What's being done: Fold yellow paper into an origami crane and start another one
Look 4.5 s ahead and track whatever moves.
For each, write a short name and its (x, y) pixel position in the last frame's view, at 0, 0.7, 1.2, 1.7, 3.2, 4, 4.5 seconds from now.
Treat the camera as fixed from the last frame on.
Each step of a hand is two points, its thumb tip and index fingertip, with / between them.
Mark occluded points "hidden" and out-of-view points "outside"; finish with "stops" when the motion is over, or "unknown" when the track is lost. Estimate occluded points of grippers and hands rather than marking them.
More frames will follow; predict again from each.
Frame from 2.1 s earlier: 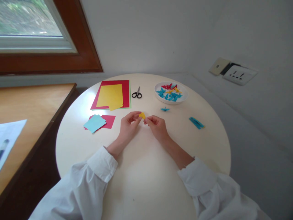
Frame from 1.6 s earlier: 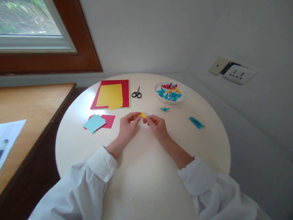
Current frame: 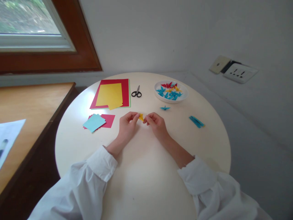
left hand: (139, 114)/(140, 116) (143, 118)/(143, 116) (146, 118)/(144, 118) (144, 118)/(143, 121) stops

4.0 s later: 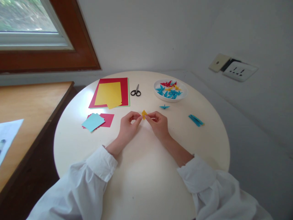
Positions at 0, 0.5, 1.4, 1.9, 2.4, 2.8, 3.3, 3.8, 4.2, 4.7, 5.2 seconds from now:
right hand: (145, 115)/(146, 118) (142, 119)/(141, 120) (143, 119)/(141, 116) (143, 120)/(141, 116) (144, 117)/(143, 117) (145, 117)/(143, 116) (144, 117)/(143, 116) (144, 117)/(144, 116) (144, 117)/(146, 116) (142, 118)/(144, 116) (140, 121)/(142, 125)

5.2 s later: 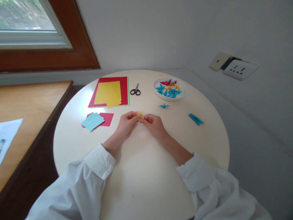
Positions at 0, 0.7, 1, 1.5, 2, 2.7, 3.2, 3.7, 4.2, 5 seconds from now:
right hand: (139, 120)/(142, 123) (145, 116)/(148, 121) (148, 115)/(150, 122) (149, 112)/(149, 117) (146, 118)/(148, 116) (145, 118)/(146, 118) stops

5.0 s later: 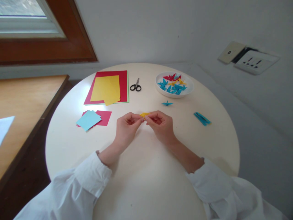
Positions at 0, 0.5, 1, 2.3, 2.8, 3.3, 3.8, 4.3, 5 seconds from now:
left hand: (144, 118)/(142, 120) (144, 119)/(140, 121) (148, 120)/(138, 115) (147, 119)/(147, 118) (142, 118)/(142, 120) (143, 120)/(140, 125) (143, 117)/(141, 119) (144, 116)/(139, 116) (146, 119)/(143, 119)
right hand: (144, 118)/(147, 118) (145, 118)/(146, 118) (144, 118)/(152, 116) (145, 117)/(150, 109) (145, 116)/(146, 114) (144, 119)/(145, 117) (144, 119)/(144, 117) (145, 119)/(145, 115) (143, 122)/(143, 117)

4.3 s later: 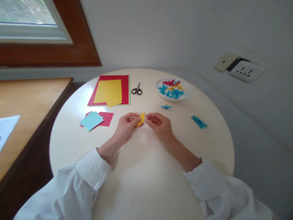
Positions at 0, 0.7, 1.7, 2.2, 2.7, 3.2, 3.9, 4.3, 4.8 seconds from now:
right hand: (145, 121)/(146, 117) (144, 123)/(144, 119) (144, 122)/(146, 123) (144, 122)/(145, 124) (145, 122)/(146, 122) (145, 121)/(146, 121) (144, 121)/(146, 121) (144, 121)/(148, 119) (144, 117)/(150, 127)

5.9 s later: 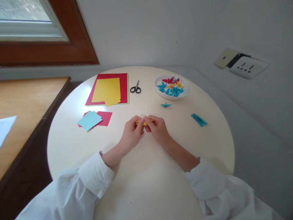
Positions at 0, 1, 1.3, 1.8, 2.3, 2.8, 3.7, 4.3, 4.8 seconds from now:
small folded yellow origami paper: (145, 123) (145, 124) (145, 122) (145, 124) (145, 123) (144, 118) stops
left hand: (147, 118)/(144, 127) (148, 118)/(143, 128) (146, 117)/(143, 129) (146, 117)/(142, 129) (146, 117)/(141, 128) (144, 115)/(143, 119) (145, 119)/(142, 117) (143, 120)/(143, 120) (143, 120)/(142, 120)
right hand: (143, 116)/(149, 128) (144, 117)/(148, 128) (144, 117)/(149, 128) (143, 117)/(148, 129) (144, 116)/(148, 127) (146, 117)/(146, 118) (145, 119)/(145, 118) (146, 118)/(146, 120) (145, 119)/(145, 120)

